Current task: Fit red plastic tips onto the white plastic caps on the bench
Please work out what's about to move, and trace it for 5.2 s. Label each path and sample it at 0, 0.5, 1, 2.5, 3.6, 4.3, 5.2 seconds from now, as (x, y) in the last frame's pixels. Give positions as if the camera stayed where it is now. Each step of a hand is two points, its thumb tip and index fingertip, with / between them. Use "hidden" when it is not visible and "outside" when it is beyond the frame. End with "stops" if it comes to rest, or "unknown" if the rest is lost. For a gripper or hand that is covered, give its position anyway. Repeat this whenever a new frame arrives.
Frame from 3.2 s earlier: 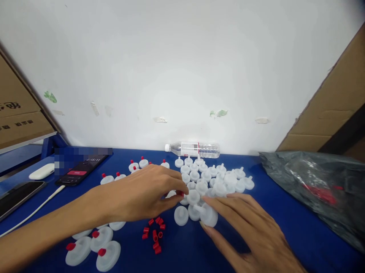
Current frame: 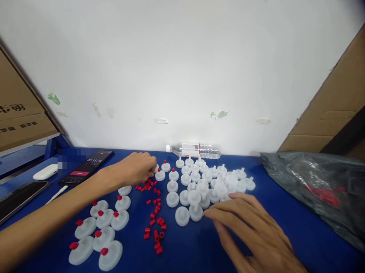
white plastic cap: hidden hidden hidden (218, 228) hidden (208, 229) (207, 223)
right hand: (224, 220)/(206, 213) (224, 219)/(207, 214) (223, 220)/(205, 212) (211, 241)/(206, 213) (211, 223)/(206, 226) (204, 241)/(204, 204) (208, 231)/(202, 213)

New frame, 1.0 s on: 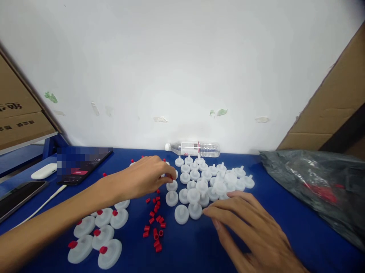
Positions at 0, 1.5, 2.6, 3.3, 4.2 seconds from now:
white plastic cap: hidden (217, 226) hidden (207, 228) (206, 222)
left hand: (169, 179)/(173, 183) (172, 222)/(192, 229) (170, 176)/(174, 177) (203, 219)/(204, 221) (163, 221)/(165, 231)
right hand: (222, 219)/(204, 211) (210, 240)/(205, 212) (210, 222)/(205, 225) (203, 240)/(203, 203) (207, 230)/(201, 212)

